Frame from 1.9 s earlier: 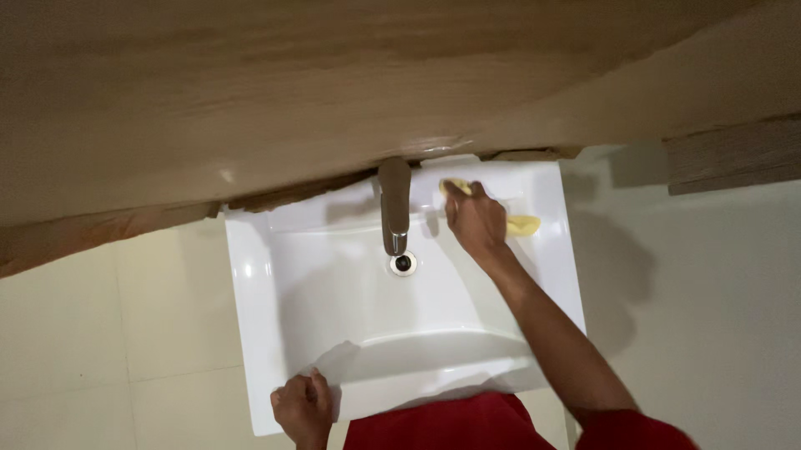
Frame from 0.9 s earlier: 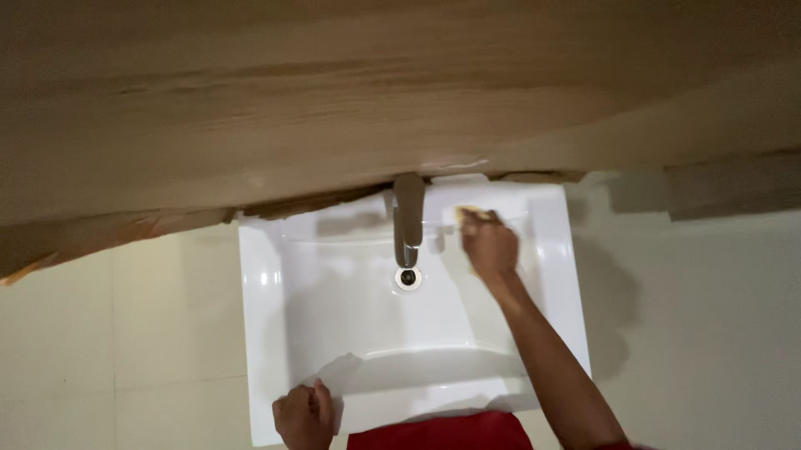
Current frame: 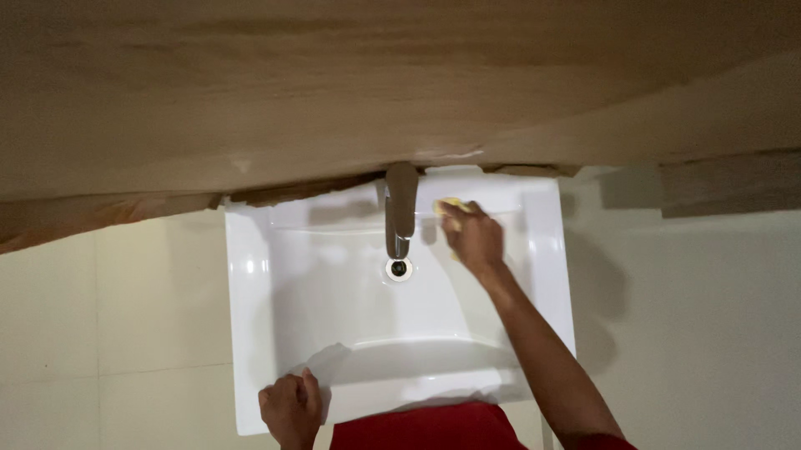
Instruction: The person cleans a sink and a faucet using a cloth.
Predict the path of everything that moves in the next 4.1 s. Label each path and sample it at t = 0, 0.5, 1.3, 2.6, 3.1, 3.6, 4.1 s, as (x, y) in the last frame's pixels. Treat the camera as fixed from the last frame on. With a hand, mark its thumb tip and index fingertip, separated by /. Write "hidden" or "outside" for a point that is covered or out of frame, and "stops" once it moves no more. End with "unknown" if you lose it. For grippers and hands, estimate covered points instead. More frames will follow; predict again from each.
yellow cloth: (456, 212) (473, 215) (469, 208) (459, 205) (493, 208) (479, 202) (490, 207)
right hand: (445, 219)/(441, 204) (444, 209)/(441, 190) (466, 208)/(466, 194) (453, 213)/(452, 195) (467, 193)/(467, 180) (478, 208)/(476, 194) (463, 192)/(464, 177)

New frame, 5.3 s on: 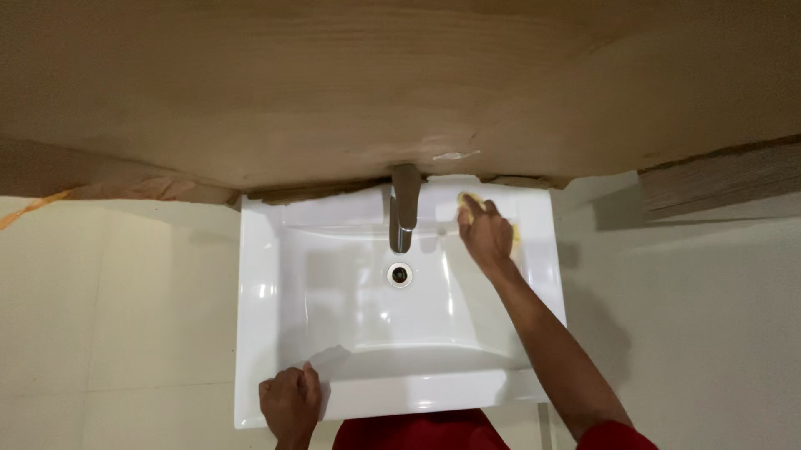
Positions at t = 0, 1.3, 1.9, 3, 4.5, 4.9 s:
yellow cloth: (481, 214) (489, 216) (507, 241) (487, 219) (475, 241) (471, 256)
right hand: (463, 210)/(465, 195) (469, 214)/(474, 199) (501, 218)/(504, 208) (448, 206)/(444, 193) (434, 228)/(434, 209) (425, 240)/(428, 231)

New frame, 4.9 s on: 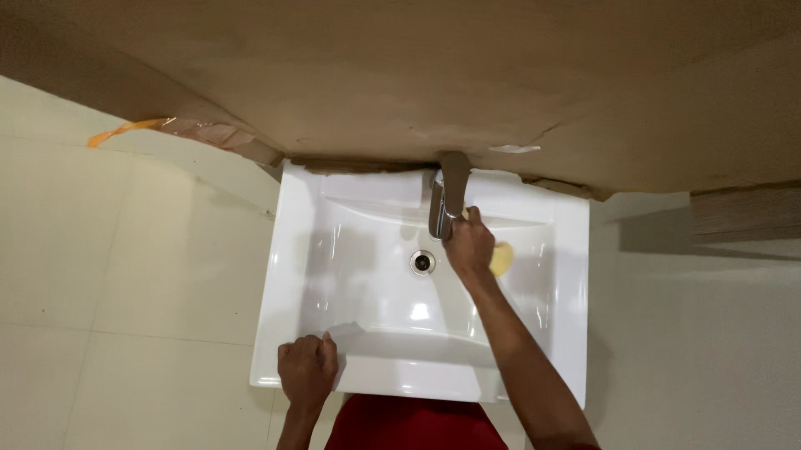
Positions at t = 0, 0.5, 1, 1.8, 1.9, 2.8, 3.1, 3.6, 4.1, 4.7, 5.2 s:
yellow cloth: (493, 250) (430, 233) (409, 246) (391, 239) (388, 226) (374, 227) (366, 219) (331, 235) (337, 218) (355, 250) (457, 269)
right hand: (450, 228)/(454, 220) (406, 227)/(432, 199) (396, 220)/(427, 185) (395, 211)/(426, 181) (389, 211)/(412, 178) (368, 220)/(385, 178) (360, 218)/(380, 178) (320, 233)/(314, 185) (321, 220)/(300, 178) (348, 247)/(361, 217) (463, 268)/(469, 235)

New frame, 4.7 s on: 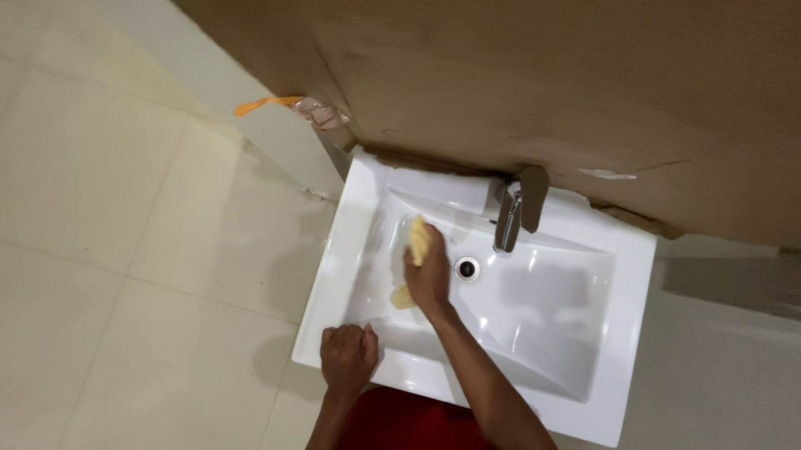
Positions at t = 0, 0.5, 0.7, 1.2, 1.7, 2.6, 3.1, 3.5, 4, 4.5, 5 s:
yellow cloth: (416, 250) (524, 289) (516, 260) (519, 252) (517, 268) (514, 267) (492, 281) (496, 284) (494, 320) (494, 307) (481, 302)
right hand: (407, 245)/(429, 218) (528, 289)/(543, 257) (509, 268)/(513, 231) (519, 245)/(523, 227) (514, 278)/(513, 240) (509, 281)/(508, 242) (508, 255)/(520, 226) (509, 260)/(520, 233) (500, 295)/(502, 272) (500, 285)/(495, 269) (487, 268)/(483, 264)

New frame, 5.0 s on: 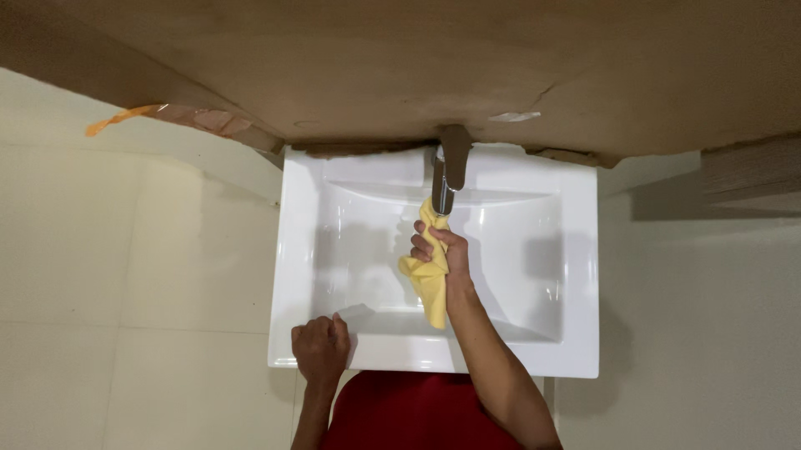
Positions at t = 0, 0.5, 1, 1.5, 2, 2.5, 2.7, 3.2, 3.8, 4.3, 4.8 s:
yellow cloth: (432, 265) (437, 283) (455, 244) (468, 207) (459, 198) (455, 210) (458, 195) (458, 216) (457, 228) (455, 222) (444, 269)
right hand: (430, 231)/(427, 229) (440, 247)/(432, 242) (458, 210)/(463, 179) (463, 214)/(459, 184) (462, 206)/(456, 177) (460, 229)/(444, 194) (459, 200)/(454, 181) (458, 226)/(441, 198) (458, 238)/(443, 202) (459, 204)/(457, 178) (435, 261)/(459, 233)

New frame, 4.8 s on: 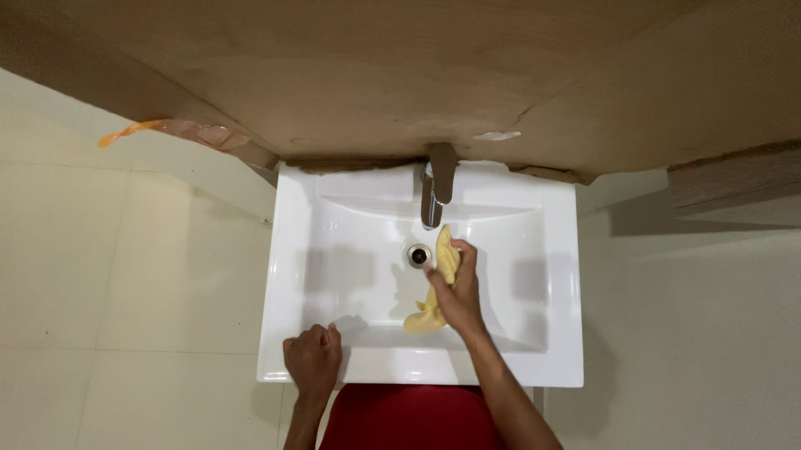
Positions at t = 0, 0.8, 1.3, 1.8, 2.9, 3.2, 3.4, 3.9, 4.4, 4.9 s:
yellow cloth: (438, 278) (402, 266) (409, 237) (411, 226) (410, 248) (413, 271) (410, 259) (420, 269) (410, 255) (417, 281)
left hand: (331, 327)/(327, 348) (402, 224)/(390, 202) (414, 197)/(418, 168) (413, 211)/(425, 182) (412, 213)/(411, 182) (415, 233)/(412, 203) (416, 224)/(413, 194) (422, 231)/(412, 200) (414, 218)/(412, 185) (422, 248)/(417, 214)
right hand: (429, 270)/(451, 242) (436, 309)/(436, 268) (453, 312)/(449, 284) (442, 303)/(438, 278) (459, 318)/(456, 295) (448, 316)/(444, 292) (443, 314)/(439, 290) (448, 316)/(442, 292) (447, 312)/(440, 288) (450, 317)/(446, 293)

